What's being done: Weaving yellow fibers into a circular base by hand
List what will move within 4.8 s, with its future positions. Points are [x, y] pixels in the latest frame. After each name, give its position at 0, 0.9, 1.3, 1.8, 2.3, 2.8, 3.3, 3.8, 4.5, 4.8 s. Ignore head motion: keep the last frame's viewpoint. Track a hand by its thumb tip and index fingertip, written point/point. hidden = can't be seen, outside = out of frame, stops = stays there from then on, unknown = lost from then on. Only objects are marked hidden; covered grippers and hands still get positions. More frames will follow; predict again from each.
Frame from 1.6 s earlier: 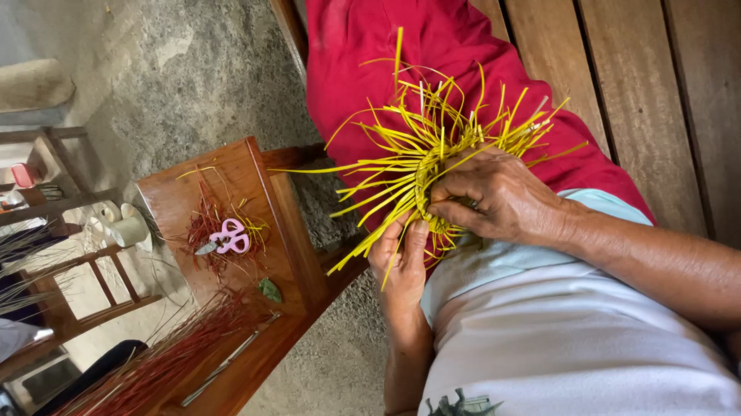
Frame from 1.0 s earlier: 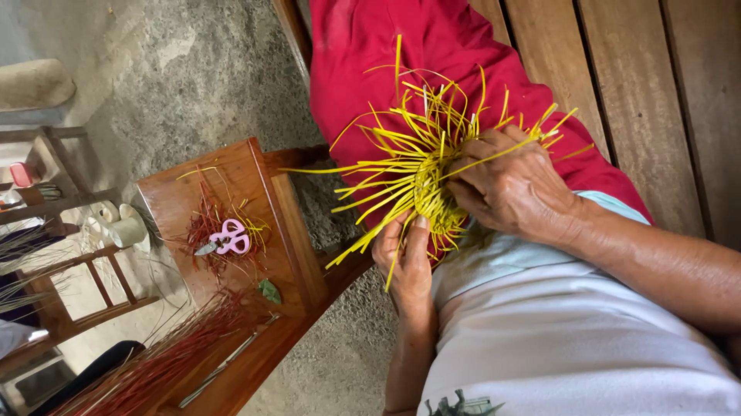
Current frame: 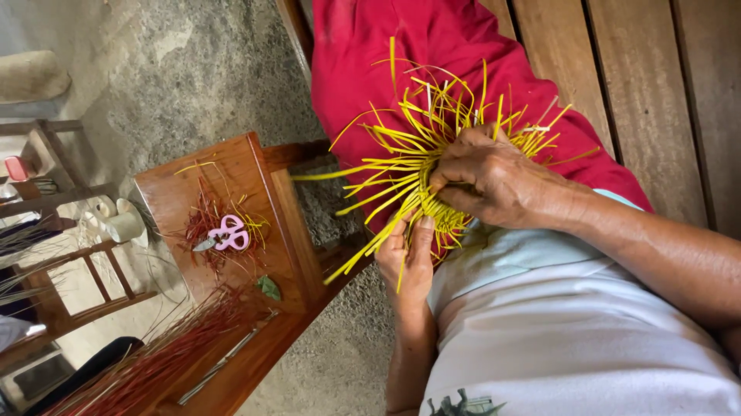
left hand: [428, 224]/[420, 211] [436, 225]/[422, 218] [419, 224]/[417, 218] [424, 217]/[419, 206] [421, 217]/[420, 213] [430, 220]/[419, 209] [427, 221]/[420, 207] [428, 212]/[414, 194] [418, 220]/[418, 214] [416, 219]/[415, 213]
right hand: [447, 200]/[441, 194] [438, 209]/[444, 203] [431, 206]/[442, 198] [433, 210]/[439, 207] [432, 202]/[420, 193] [431, 199]/[435, 189] [432, 200]/[445, 192] [431, 203]/[450, 198] stops

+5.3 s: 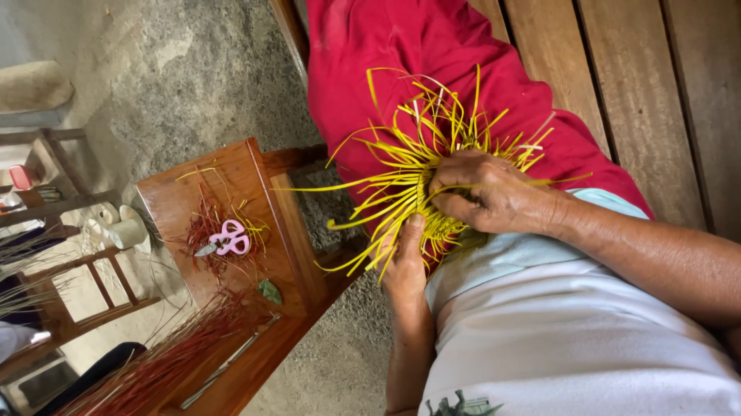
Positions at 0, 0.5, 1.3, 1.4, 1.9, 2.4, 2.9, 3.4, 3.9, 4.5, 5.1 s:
yellow woven fiber base: [443, 186] [443, 184] [444, 185] [443, 185] [442, 187] [444, 187] [435, 191] [431, 196] [432, 190] [433, 180] [424, 174]
left hand: [419, 222]/[413, 208] [420, 221]/[419, 213] [424, 223]/[412, 203] [420, 226]/[407, 207] [408, 225]/[408, 214] [409, 228]/[412, 225] [318, 251]/[306, 248] [402, 222]/[392, 212] [405, 232]/[401, 224] [418, 224]/[417, 220] [435, 230]/[427, 229]
right hand: [435, 202]/[442, 204] [432, 214]/[439, 206] [435, 207]/[443, 207] [435, 208]/[441, 202] [428, 201]/[437, 202] [435, 199]/[444, 204] [435, 217]/[436, 215] [424, 219]/[434, 223] [441, 198]/[448, 196] [417, 260]/[409, 233] [434, 211]/[417, 199]

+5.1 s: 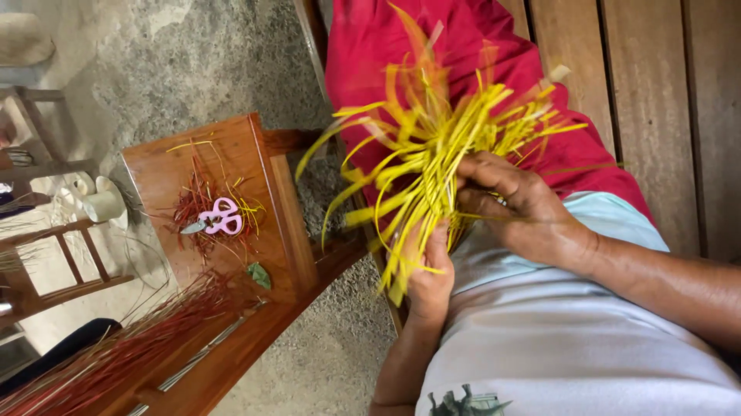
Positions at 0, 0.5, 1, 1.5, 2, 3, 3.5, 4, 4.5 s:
yellow woven fiber base: [446, 164] [418, 166] [411, 166] [414, 167] stops
left hand: [447, 225]/[439, 223] [424, 225]/[413, 215] [413, 227]/[406, 214] [418, 228]/[416, 218] [427, 227]/[418, 219] [427, 231]/[416, 222] [426, 225]/[419, 219] [431, 230]/[420, 227] [429, 231]/[419, 228]
right hand: [460, 200]/[443, 186] [422, 225]/[415, 214] [423, 227]/[413, 217] [421, 215]/[412, 212] [423, 208]/[418, 207] [434, 232]/[427, 222] [428, 211]/[422, 215] [424, 214]/[422, 215] [424, 223]/[418, 218]

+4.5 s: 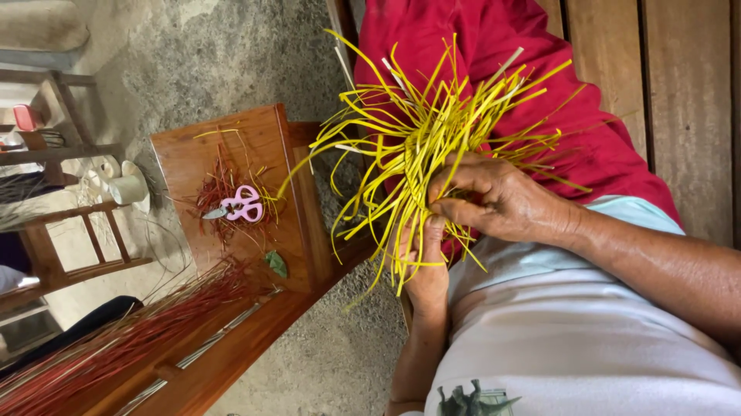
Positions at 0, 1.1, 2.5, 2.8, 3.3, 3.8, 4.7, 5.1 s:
left hand: [441, 222]/[431, 219] [444, 213]/[429, 212] [422, 215]/[419, 208] [431, 219]/[433, 211] [234, 354]/[247, 332] [419, 223]/[412, 214] [420, 213]/[426, 211] [429, 214]/[430, 213]

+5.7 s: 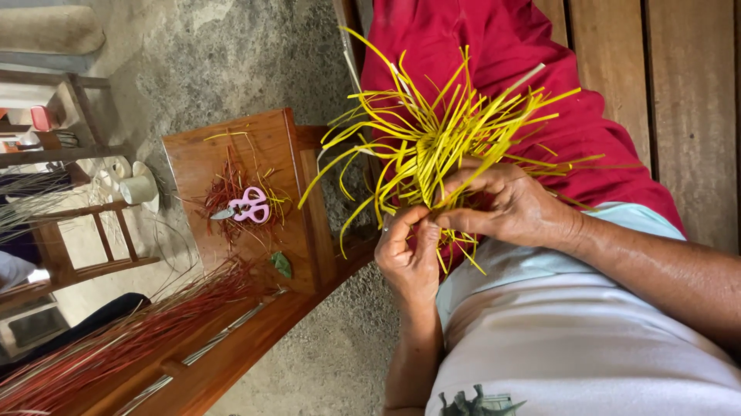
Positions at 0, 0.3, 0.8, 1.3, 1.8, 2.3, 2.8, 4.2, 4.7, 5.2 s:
left hand: [433, 219]/[430, 211] [432, 219]/[434, 214] [429, 218]/[432, 213] [437, 220]/[438, 218] [431, 221]/[435, 218] [438, 217]/[436, 215] [418, 221]/[423, 211] [430, 232]/[422, 227] stops
right hand: [447, 226]/[441, 208] [446, 213]/[444, 207] [446, 216]/[444, 216] [448, 212]/[446, 206] [448, 228]/[445, 220] [444, 215]/[444, 206] [447, 211]/[445, 202] [442, 219]/[442, 217] [438, 228]/[439, 221] [439, 212]/[436, 207]

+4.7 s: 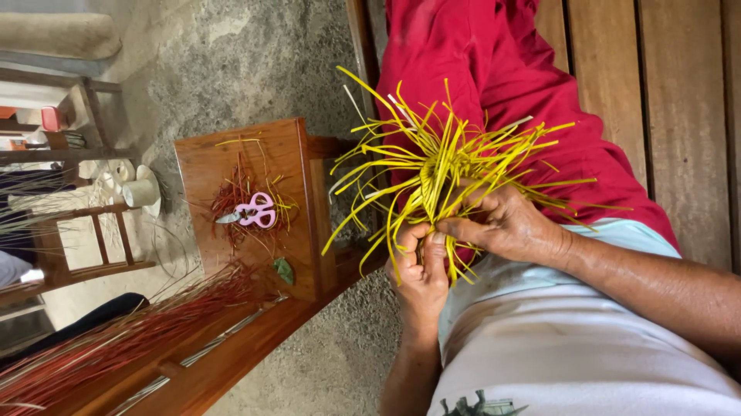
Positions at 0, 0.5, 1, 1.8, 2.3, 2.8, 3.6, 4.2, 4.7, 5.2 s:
yellow woven fiber base: [447, 178] [445, 178] [448, 177] [447, 175] [449, 177] [446, 176] [446, 178] [435, 191] [434, 197] [433, 198]
left hand: [437, 234]/[436, 230] [437, 238]/[430, 232] [439, 234]/[437, 229] [437, 230]/[432, 226] [443, 230]/[440, 228] [434, 232]/[432, 223] [435, 234]/[433, 230] [402, 221]/[401, 218] [428, 247]/[428, 240] [427, 242]/[425, 242]
right hand: [443, 233]/[444, 226] [445, 217]/[442, 213] [444, 236]/[437, 223] [445, 234]/[439, 223] [450, 230]/[450, 220] [449, 220]/[440, 211] [444, 217]/[442, 211] [439, 230]/[437, 225] [439, 235]/[438, 231] [437, 235]/[434, 231]

